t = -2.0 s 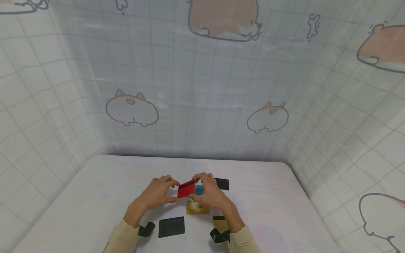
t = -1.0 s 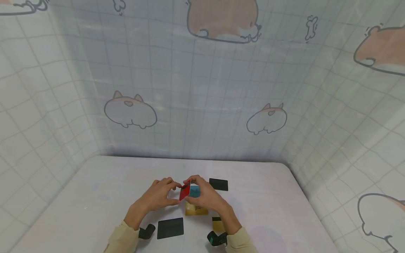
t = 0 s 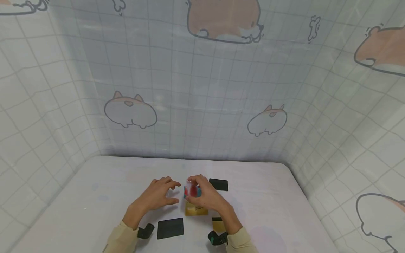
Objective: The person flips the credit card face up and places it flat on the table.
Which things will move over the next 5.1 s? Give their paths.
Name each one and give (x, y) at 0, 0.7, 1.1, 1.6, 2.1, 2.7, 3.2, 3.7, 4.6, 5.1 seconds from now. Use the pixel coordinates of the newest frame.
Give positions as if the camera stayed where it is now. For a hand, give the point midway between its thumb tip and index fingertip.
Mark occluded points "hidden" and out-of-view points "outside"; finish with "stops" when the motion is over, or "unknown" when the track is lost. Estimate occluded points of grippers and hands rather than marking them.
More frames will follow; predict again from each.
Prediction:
red and white credit card: (190, 190) (191, 191) (192, 194) (191, 199) (190, 200) (187, 201) (182, 202) (176, 202) (168, 205) (169, 206)
left hand: (173, 196) (173, 195) (175, 198) (176, 203) (176, 203) (173, 204) (168, 205) (161, 205) (150, 208) (150, 211)
right hand: (180, 190) (180, 192) (181, 196) (181, 202) (179, 204) (176, 205) (176, 206) (175, 206) (168, 208) (170, 210)

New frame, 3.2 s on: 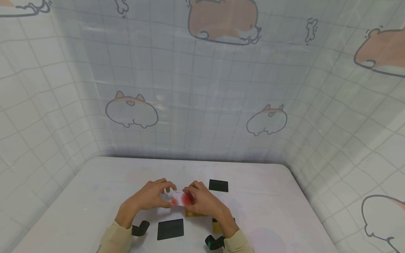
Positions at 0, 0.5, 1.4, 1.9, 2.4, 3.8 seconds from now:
red and white credit card: (182, 198) (177, 198) (168, 200) (169, 202) stops
left hand: (168, 200) (162, 200) (151, 203) stops
right hand: (177, 202) (176, 202) (169, 204) stops

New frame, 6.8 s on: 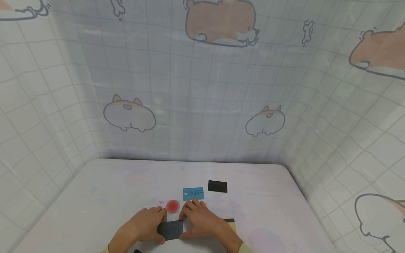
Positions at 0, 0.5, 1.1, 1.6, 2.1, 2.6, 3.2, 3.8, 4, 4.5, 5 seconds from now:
black VIP card: (170, 230) (171, 230) (171, 228) (172, 225) (176, 218) (182, 212) (184, 209) (186, 202) (187, 202) (188, 203) (188, 207)
left hand: (158, 235) (158, 237) (158, 234) (159, 231) (164, 224) (173, 219) (173, 214) (173, 207) (173, 207) (174, 207) (175, 210)
right hand: (174, 232) (174, 232) (174, 230) (173, 229) (174, 220) (176, 214) (177, 211) (177, 204) (177, 204) (177, 206) (176, 210)

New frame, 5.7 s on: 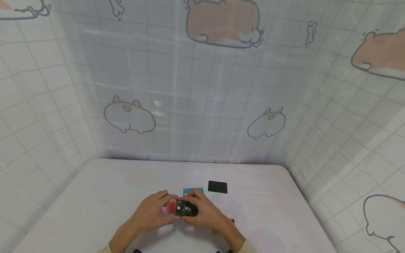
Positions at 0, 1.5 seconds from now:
left hand: (173, 211) (167, 220)

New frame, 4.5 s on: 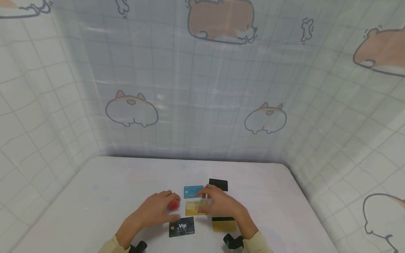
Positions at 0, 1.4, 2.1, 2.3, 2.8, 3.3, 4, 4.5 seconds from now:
left hand: (174, 212) (201, 183) (204, 180) (206, 181) (207, 184) (205, 186) (202, 187) (201, 188)
right hand: (191, 205) (220, 181) (221, 182) (221, 183) (222, 185) (220, 186) (215, 189) (215, 189)

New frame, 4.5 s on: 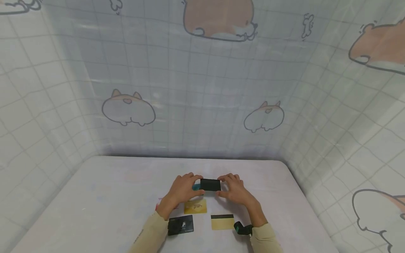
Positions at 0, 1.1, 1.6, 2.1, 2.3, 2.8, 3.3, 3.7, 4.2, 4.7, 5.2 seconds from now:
right hand: (211, 188) (207, 179) (203, 178) (201, 179) (202, 179) (201, 178) (200, 179) (199, 181) (199, 183) (199, 185) (201, 187)

